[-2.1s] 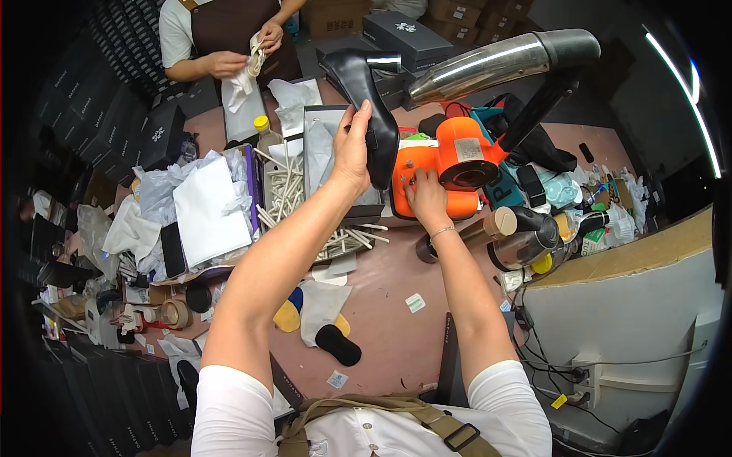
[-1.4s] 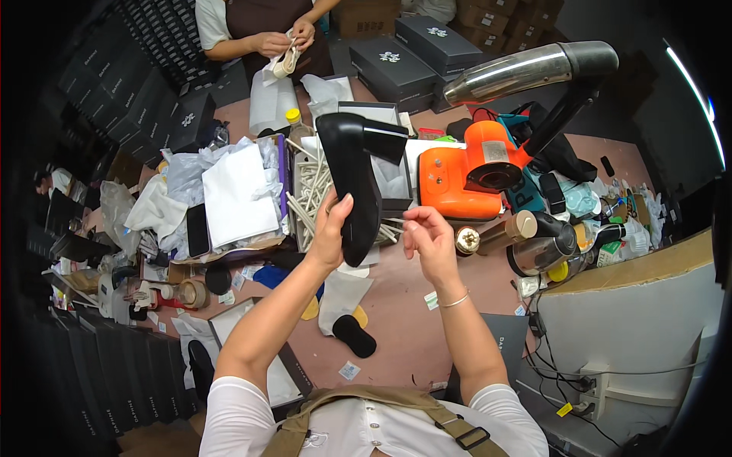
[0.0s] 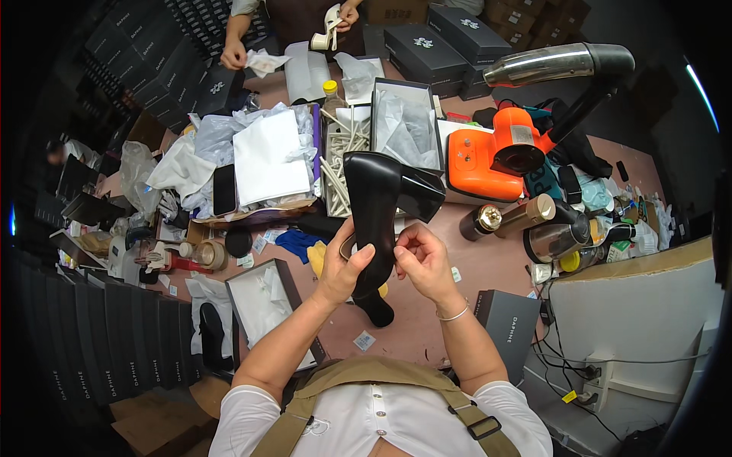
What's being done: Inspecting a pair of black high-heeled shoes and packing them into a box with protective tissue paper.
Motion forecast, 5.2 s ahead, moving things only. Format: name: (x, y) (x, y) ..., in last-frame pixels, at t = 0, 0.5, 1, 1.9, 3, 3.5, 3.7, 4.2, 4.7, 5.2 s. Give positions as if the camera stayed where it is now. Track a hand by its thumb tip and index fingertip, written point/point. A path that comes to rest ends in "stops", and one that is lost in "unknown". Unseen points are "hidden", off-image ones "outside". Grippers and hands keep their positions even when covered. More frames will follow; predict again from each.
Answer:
black high-heeled shoe: (376, 215) (374, 215) (378, 224) (365, 231) (361, 234) (360, 231) (364, 227) (370, 228) (353, 230) (379, 152)
left hand: (371, 248)/(375, 217) (369, 252)/(373, 220) (370, 257)/(375, 226) (354, 241)/(373, 234) (343, 243)/(370, 240) (349, 248)/(366, 236) (361, 258)/(360, 226) (370, 267)/(349, 225) (347, 251)/(358, 231) (375, 149)/(385, 151)
right hand: (396, 248)/(400, 246) (396, 253)/(398, 251) (393, 260)/(397, 258) (386, 268)/(391, 262) (386, 249)/(387, 249) (381, 264)/(385, 256) (384, 259)/(388, 253) (386, 261)/(388, 255) (393, 255)/(395, 257) (410, 248)/(410, 248)

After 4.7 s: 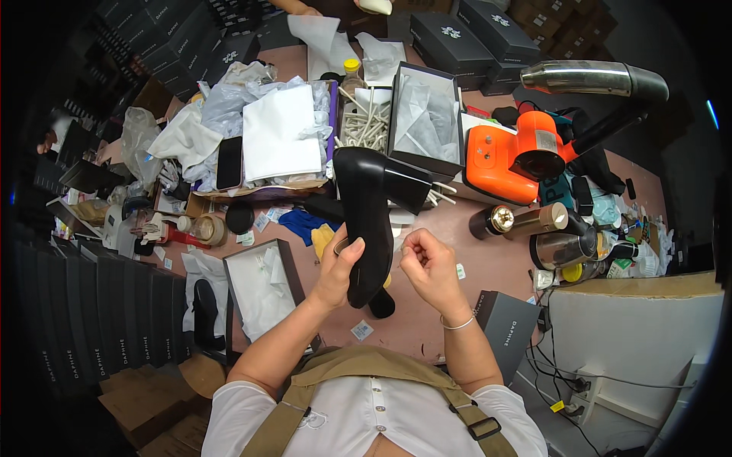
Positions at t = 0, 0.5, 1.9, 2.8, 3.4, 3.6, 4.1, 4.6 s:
black high-heeled shoe: (368, 219) (403, 140) (480, 80) (328, 307) (249, 343) (241, 348) (260, 353) (253, 351)
left hand: (361, 241)/(373, 221) (400, 136)/(409, 139) (478, 67)/(482, 76) (323, 313)/(333, 293) (240, 357)/(233, 329) (232, 359)/(226, 336) (249, 365)/(241, 346) (237, 356)/(237, 339)
right hand: (406, 249)/(408, 251) (424, 242)/(423, 242) (481, 180)/(491, 164) (372, 300)/(361, 243) (251, 376)/(271, 334) (247, 381)/(263, 339) (276, 389)/(277, 340) (266, 384)/(269, 340)

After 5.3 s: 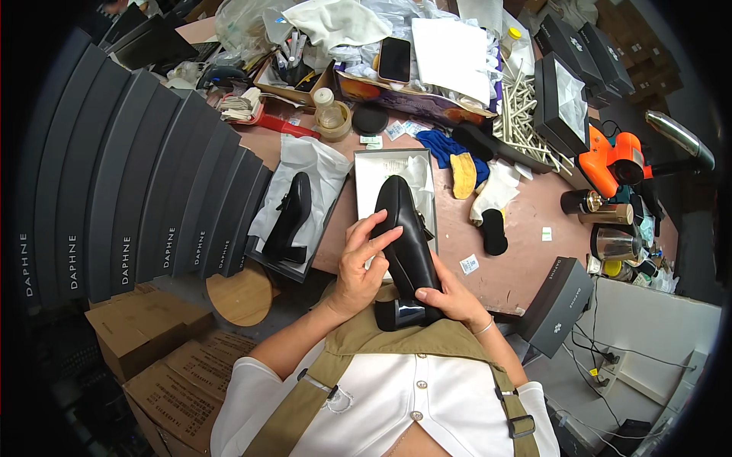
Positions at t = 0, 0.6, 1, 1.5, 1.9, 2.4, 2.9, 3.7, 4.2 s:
black high-heeled shoe: (407, 250) (407, 250) (406, 252) (405, 250) (405, 253) (420, 272) (382, 219) (392, 231) (387, 239)
left hand: (385, 256)/(399, 231) (390, 256)/(398, 230) (392, 266)/(400, 233) (389, 260)/(380, 214) (393, 267)/(382, 216) (396, 248)/(400, 203) (369, 236)/(392, 217) (382, 260)/(394, 220) (384, 271)/(396, 238)
right hand: (416, 294)/(414, 245) (415, 295)/(414, 245) (417, 299)/(415, 245) (414, 301)/(415, 244) (415, 302)/(414, 246) (436, 299)/(421, 261) (459, 262)/(461, 254) (407, 273)/(413, 271) (401, 277)/(406, 277)

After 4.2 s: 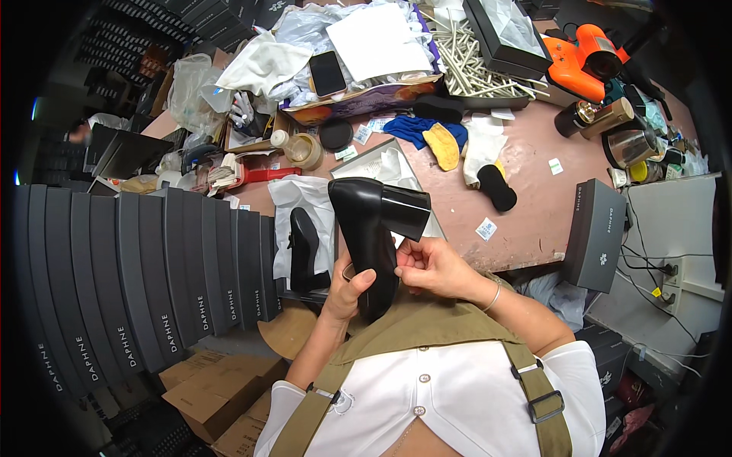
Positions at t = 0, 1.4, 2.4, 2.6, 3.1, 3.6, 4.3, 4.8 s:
black high-heeled shoe: (369, 241) (369, 250) (375, 235) (384, 238) (404, 262) (390, 240) (404, 258) (404, 260)
left hand: (372, 273)/(381, 237) (371, 276)/(381, 245) (353, 255)/(388, 234) (352, 234)/(403, 233) (380, 235)/(417, 247) (342, 199)/(373, 197) (378, 211)/(384, 205) (377, 217)/(386, 209)
right hand: (397, 272)/(403, 270) (398, 280)/(404, 272) (412, 225)/(409, 234) (465, 188)/(443, 179) (444, 211)/(431, 188) (435, 263)/(430, 230) (405, 246)/(407, 192) (403, 248)/(403, 199)

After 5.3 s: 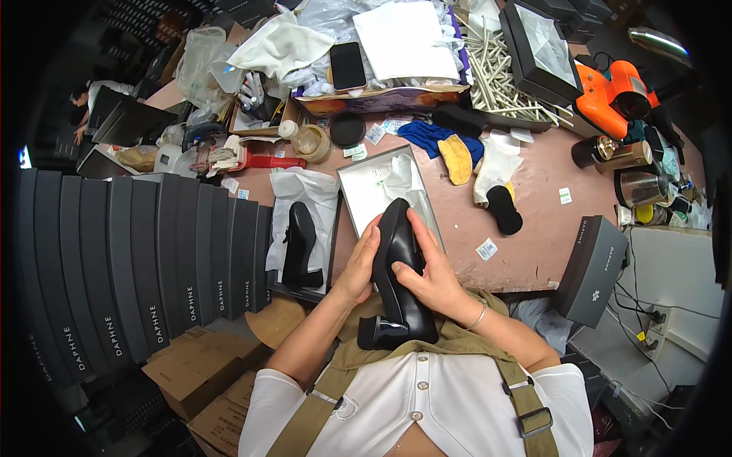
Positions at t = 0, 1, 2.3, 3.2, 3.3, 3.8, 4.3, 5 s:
black high-heeled shoe: (399, 274) (392, 265) (486, 240) (449, 317) (451, 313) (398, 269) (439, 284) (401, 239)
white tissue paper sheet: (387, 192) (387, 192) (342, 170) (405, 213) (406, 224) (415, 203) stops
black oval sponge: (503, 210) (503, 210) (503, 210) (503, 210) (503, 210) (500, 208) (435, 261) (515, 181)
white cloth: (496, 167) (496, 167) (496, 167) (496, 167) (496, 167) (496, 167) (451, 228) (479, 180)
left hand: (374, 226)/(388, 213) (397, 287)/(364, 215) (330, 231)/(338, 229) (374, 266)/(385, 242) (369, 280)/(375, 255) (410, 293)/(419, 268) (445, 297)/(433, 251) (414, 254)/(408, 225)
right hand: (397, 268)/(412, 210) (414, 258)/(407, 224) (501, 265)/(486, 248) (495, 352)/(454, 335) (491, 352)/(455, 328) (487, 239)/(500, 216) (456, 268)/(449, 247) (511, 173)/(505, 151)

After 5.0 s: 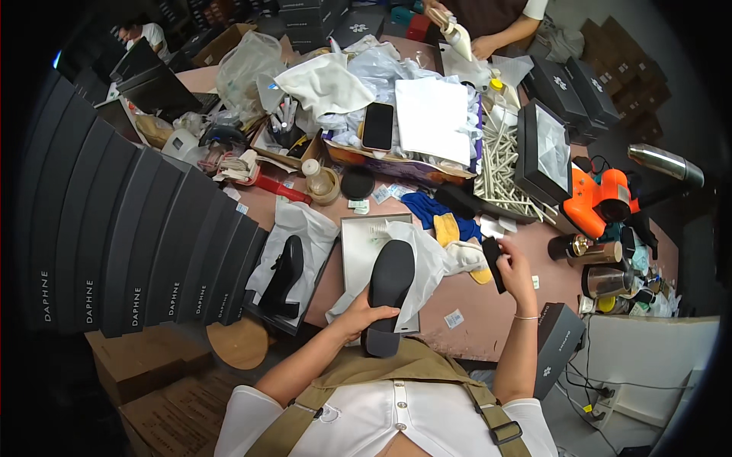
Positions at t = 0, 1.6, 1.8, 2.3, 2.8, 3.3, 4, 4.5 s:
black high-heeled shoe: (388, 295) (376, 304) (365, 311) (364, 298) (395, 311) (384, 310) (336, 290) (336, 285)
black oval sponge: (495, 264) (364, 326) (377, 356) (467, 288) stops
left hand: (397, 310)/(395, 284) (346, 286)/(387, 294) (343, 289)/(383, 295) (331, 282)/(376, 281) (326, 272)/(343, 253) (367, 336)/(388, 310) (327, 329)/(354, 282) (338, 327)/(354, 283)
right hand: (494, 256)/(493, 237) (387, 311)/(380, 301) (392, 349)/(380, 343) (421, 303)/(430, 282) (427, 338)/(429, 313) (441, 254)/(429, 251) (362, 343)/(379, 336) (358, 306)/(372, 314)

